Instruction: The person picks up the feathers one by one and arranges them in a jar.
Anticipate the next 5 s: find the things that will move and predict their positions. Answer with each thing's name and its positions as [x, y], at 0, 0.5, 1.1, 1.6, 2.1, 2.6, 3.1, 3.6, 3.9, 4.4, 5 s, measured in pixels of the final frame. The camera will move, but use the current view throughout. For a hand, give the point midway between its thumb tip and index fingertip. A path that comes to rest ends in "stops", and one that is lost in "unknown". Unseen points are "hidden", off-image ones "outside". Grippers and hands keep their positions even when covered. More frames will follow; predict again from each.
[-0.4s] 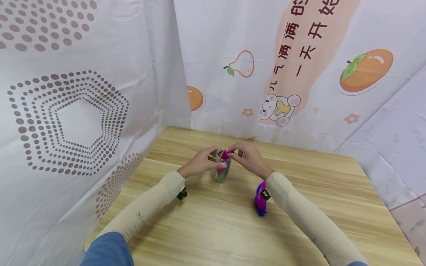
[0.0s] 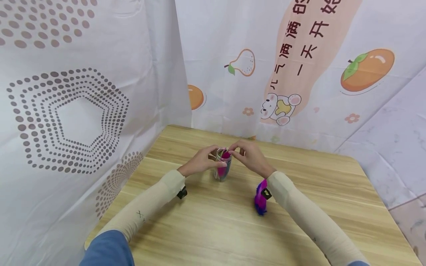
right hand: [227, 153] [228, 154] [242, 158] [251, 164] [259, 171] [263, 178] [263, 185] [264, 185] [264, 188] [266, 184] [264, 183]

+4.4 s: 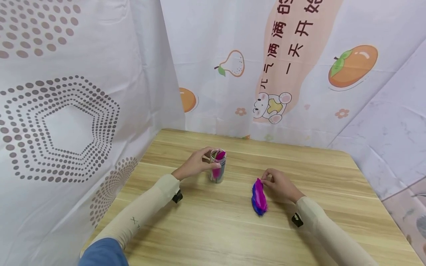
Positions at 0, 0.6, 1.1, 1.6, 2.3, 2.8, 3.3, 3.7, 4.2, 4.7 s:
magenta feather: [261, 195] [261, 195] [265, 190] [254, 173] [257, 175] [256, 169] [254, 163] [253, 162] [252, 159] [250, 153]
right hand: [261, 183] [259, 182] [266, 175] [269, 173] [270, 171] [270, 167] [270, 163] [269, 160] [268, 157] [266, 152]

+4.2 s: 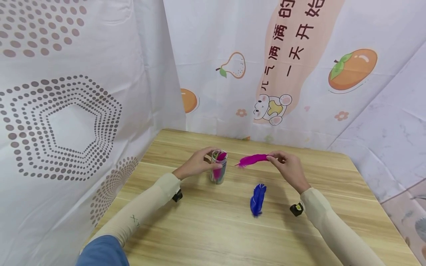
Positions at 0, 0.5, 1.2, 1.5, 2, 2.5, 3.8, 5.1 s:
magenta feather: [252, 160] [250, 154] [245, 149] [239, 148] [233, 150] [229, 150] [220, 156] [219, 159]
right hand: [268, 158] [266, 153] [262, 149] [256, 147] [250, 147] [244, 148] [229, 149] [222, 156]

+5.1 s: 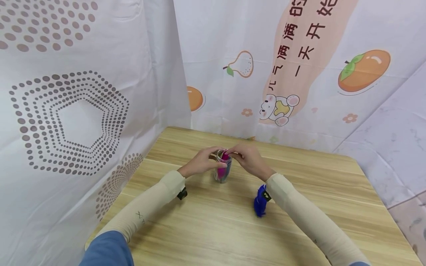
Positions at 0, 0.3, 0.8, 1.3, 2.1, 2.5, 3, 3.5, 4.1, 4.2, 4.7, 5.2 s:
right hand: [227, 155] [226, 156] [234, 154] [246, 162] [259, 173] [262, 181] [263, 191] [265, 193] [268, 193] [268, 192] [270, 190] [270, 187]

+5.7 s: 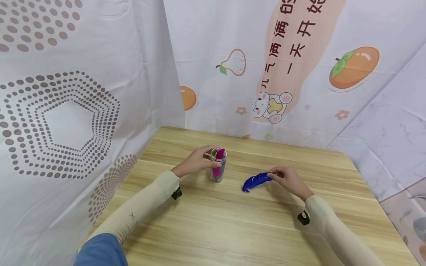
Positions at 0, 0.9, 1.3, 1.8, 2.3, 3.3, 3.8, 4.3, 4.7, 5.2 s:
blue feather: [256, 180] [257, 169] [256, 165] [254, 161] [253, 158] [249, 149] [246, 146] [243, 144] [239, 145] [235, 146]
right hand: [268, 177] [270, 165] [270, 162] [269, 158] [268, 155] [265, 145] [262, 142] [259, 140] [254, 141] [249, 141]

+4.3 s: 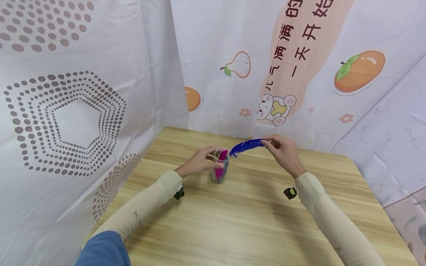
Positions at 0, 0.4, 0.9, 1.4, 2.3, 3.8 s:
blue feather: [246, 146] [243, 146] [238, 147] [234, 151] [223, 155] [220, 164]
right hand: [262, 142] [258, 142] [252, 143] [248, 145] [230, 152] [224, 155]

